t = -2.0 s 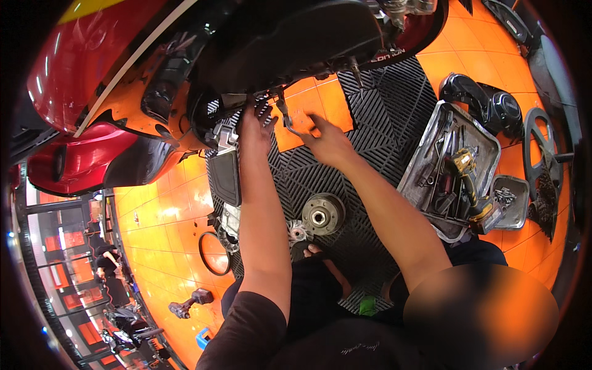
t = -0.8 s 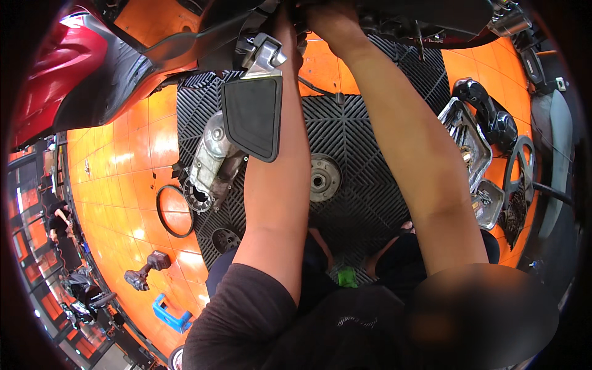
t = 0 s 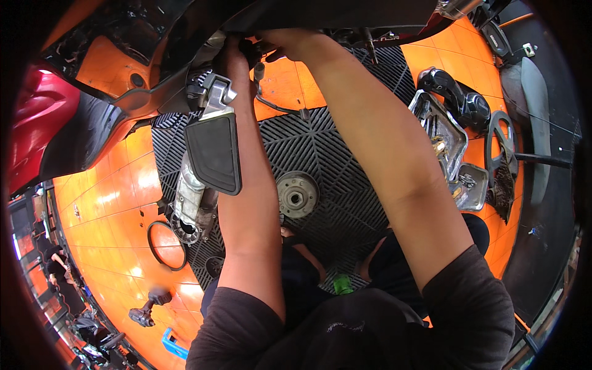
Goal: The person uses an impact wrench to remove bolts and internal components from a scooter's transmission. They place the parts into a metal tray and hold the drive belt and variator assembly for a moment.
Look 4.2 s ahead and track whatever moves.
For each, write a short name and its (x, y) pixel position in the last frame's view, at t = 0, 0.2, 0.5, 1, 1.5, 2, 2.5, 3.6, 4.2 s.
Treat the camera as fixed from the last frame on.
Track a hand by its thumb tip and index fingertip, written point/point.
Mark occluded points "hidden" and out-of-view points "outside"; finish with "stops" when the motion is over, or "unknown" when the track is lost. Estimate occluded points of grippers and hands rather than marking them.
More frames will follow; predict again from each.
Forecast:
variator pulley with roller slots: hidden hidden (251, 79) (328, 159) (373, 239) (380, 242) (373, 235) (358, 221) (353, 225)
metal variator ramp plate: hidden hidden hidden (345, 170) (395, 262) (395, 265) (385, 257) (374, 245) (374, 241)
left hand: (234, 36)/(243, 36) (234, 37)/(243, 35) (234, 61)/(250, 58) (295, 133)/(337, 134) (348, 227)/(376, 210) (352, 232)/(380, 214) (344, 226)/(370, 211) unknown
right hand: (255, 31)/(251, 15) (254, 34)/(251, 17) (266, 63)/(258, 44) (353, 185)/(350, 159) (383, 259)/(398, 223) (388, 267)/(407, 224) (383, 263)/(391, 215) (365, 251)/(384, 200) (366, 251)/(377, 204)

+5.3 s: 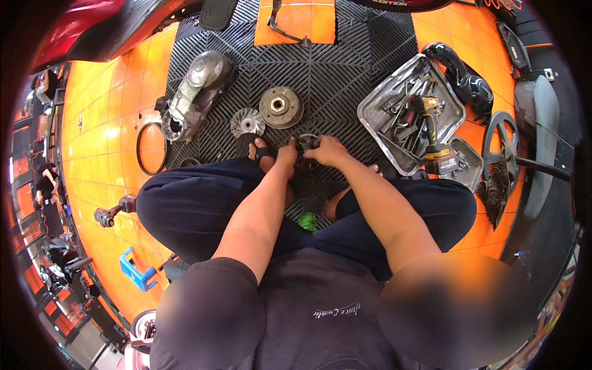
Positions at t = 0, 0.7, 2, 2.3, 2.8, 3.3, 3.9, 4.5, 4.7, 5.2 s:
variator pulley with roller slots: (304, 148) (306, 149) (312, 156) (312, 151) (311, 137) (323, 100) (356, 124) (362, 135) (355, 139) (313, 157)
metal variator ramp plate: (309, 142) (330, 113) stops
left hand: (293, 137)/(298, 145) (279, 141)/(271, 140) (311, 152)/(302, 154) (303, 144)/(306, 151) (292, 130)/(308, 129) (289, 81)/(320, 76) (307, 82)/(353, 79) (309, 89)/(359, 87) (305, 89)/(358, 87) (283, 91)/(336, 84)
right hand: (308, 156)/(320, 146) (326, 127)/(338, 115) (329, 148)/(328, 143) (327, 142)/(325, 140) (332, 127)/(327, 125) (364, 87)/(360, 82) (410, 100)/(404, 91) (412, 99)/(404, 92) (411, 98)/(403, 90) (373, 124)/(374, 108)

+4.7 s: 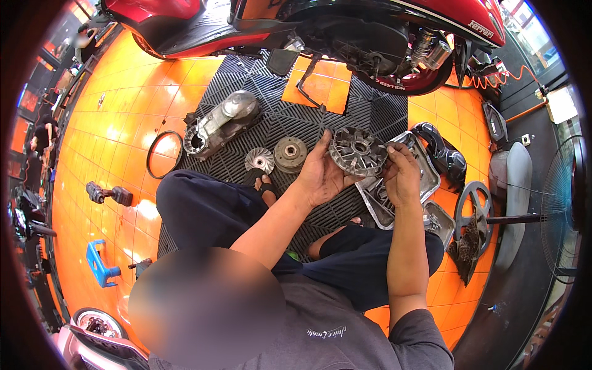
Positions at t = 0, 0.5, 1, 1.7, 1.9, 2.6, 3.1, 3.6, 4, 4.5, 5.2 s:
variator pulley with roller slots: (358, 151) (338, 152) (334, 148) (186, 91) (221, 145) (221, 177) (211, 176) stops
metal variator ramp plate: (324, 172) (324, 172) (324, 172) (324, 172) (324, 172) (324, 172) (322, 177) (310, 174) (287, 170) (243, 203) (219, 200)
round clutch pulley assembly: (290, 153) (290, 153) (290, 153) (290, 153) (290, 153) (290, 153) (292, 152) (287, 152) (253, 149) stops
finned silver drive face: (259, 160) (259, 160) (259, 160) (259, 160) (259, 160) (259, 160) (259, 160) (255, 160) (228, 156) stops
left hand: (327, 131)/(359, 137) (311, 130)/(345, 133) (305, 126)/(341, 129) (157, 82)/(193, 70) (211, 140)/(223, 132) (219, 180)/(223, 183) (287, 185)/(292, 159) (287, 166)/(298, 159) (260, 164)/(268, 154) (234, 194)/(236, 195) (237, 229)/(232, 228)
right hand: (392, 148)/(387, 144) (365, 160)/(367, 151) (360, 160)/(365, 144) (350, 183)/(357, 171) (352, 196)/(358, 184) (338, 203)/(347, 196) (318, 194)/(335, 184) (309, 176)/(317, 177) (289, 168)/(288, 171) (260, 195)/(264, 196) (340, 175)/(344, 167)

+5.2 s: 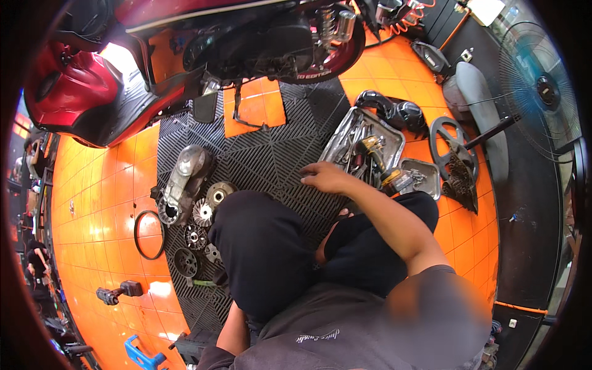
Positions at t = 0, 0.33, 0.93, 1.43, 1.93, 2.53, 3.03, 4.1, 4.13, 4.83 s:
yellow and black impact wrench: (380, 162) (380, 162) (377, 161) (380, 160) (359, 144) (293, 163) (304, 149) stops
left hand: (243, 271)/(238, 271) (253, 279)/(249, 279) (252, 268)/(249, 272) (246, 245)/(244, 250) (148, 192)/(154, 199) (289, 167)/(269, 145) (311, 157)/(292, 137) (316, 157)/(299, 136) stops
right hand: (303, 181)/(304, 171) (414, 141)/(410, 135) (379, 168)/(387, 160) (379, 167)/(386, 155) (351, 149)/(353, 143) (331, 145)/(328, 140) (357, 134)/(359, 135) (369, 130)/(374, 132) (370, 127)/(374, 128) (318, 109)/(317, 113)

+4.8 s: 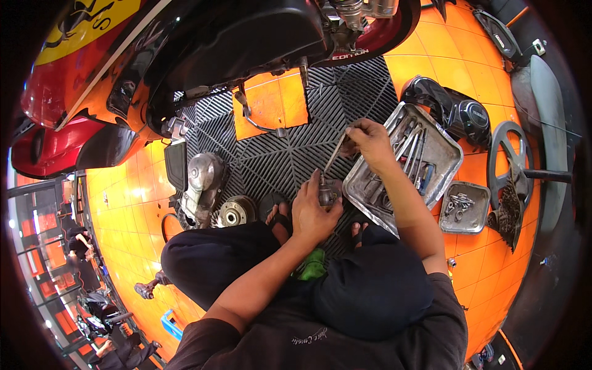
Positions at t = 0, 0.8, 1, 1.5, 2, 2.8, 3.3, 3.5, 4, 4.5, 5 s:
yellow and black impact wrench: (327, 194) (330, 195) (325, 206) (329, 198) (336, 148) (303, 91) (304, 83) (293, 86) (287, 124) (283, 196) (302, 192)
long steel driver bit: (335, 153) (322, 159) (322, 148) (311, 145) (270, 83) (289, 6) outside outside (293, 15) (287, 131) (312, 133)
left hand: (338, 201)/(316, 171) (339, 198)/(316, 174) (325, 167)/(327, 170) (315, 151)/(325, 155) (291, 89)/(305, 92) (287, 13)/(304, 27) (269, 13)/(297, 21) (255, 9)/(280, 19) (271, 33)/(281, 33) (286, 146)/(287, 141) (309, 145)/(306, 139)
right hand: (348, 129)/(346, 132) (322, 139)/(319, 134) (327, 152)/(328, 138) (424, 210)/(431, 169) (316, 170)/(337, 140) (288, 105)/(336, 64) (291, 94)/(327, 46) (272, 95)/(323, 45) (262, 142)/(321, 94) (292, 210)/(295, 184) (366, 213)/(378, 197)

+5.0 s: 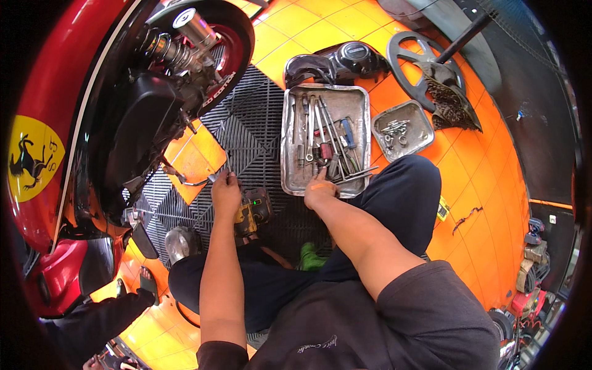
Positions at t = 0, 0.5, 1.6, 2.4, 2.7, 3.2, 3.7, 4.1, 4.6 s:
yellow and black impact wrench: (250, 213) (245, 211) (227, 208) (238, 221) (241, 220) (238, 220) (246, 217) (249, 214) (245, 220)
long steel driver bit: (228, 164) (220, 164) (212, 166) (216, 168) (220, 165) (214, 168) (218, 166) hidden hidden
small steel socket: (427, 181) (427, 181) (427, 181) (427, 174) (377, 146) hidden hidden hidden hidden
dark grey cloth: (397, 193) (397, 193) (397, 193) (397, 193) (397, 193) (387, 193) (423, 223) (410, 223) (410, 223)
stained beige rag: (414, 202) (414, 202) (414, 202) (414, 202) (414, 202) (415, 201) (422, 249) (417, 249) (410, 250)
steel T-handle wrench: (356, 175) (356, 175) (356, 175) (356, 175) (356, 175) (356, 175) (356, 175) (368, 164) (381, 152)
left hand: (231, 174)/(228, 171) (224, 176)/(222, 176) (220, 178)/(219, 179) (226, 181)/(224, 182) (230, 179)/(226, 180) (227, 178)/(225, 179) (230, 179)/(226, 180) (232, 177)/(227, 178) (225, 185)/(225, 188)
right hand: (316, 196)/(319, 176) (255, 163)/(254, 120) (174, 231)/(156, 165) (419, 177)/(420, 174) (374, 147)/(380, 142) (385, 204)/(394, 191) (383, 204)/(391, 199) (368, 173)/(368, 179) (385, 144)/(389, 143)

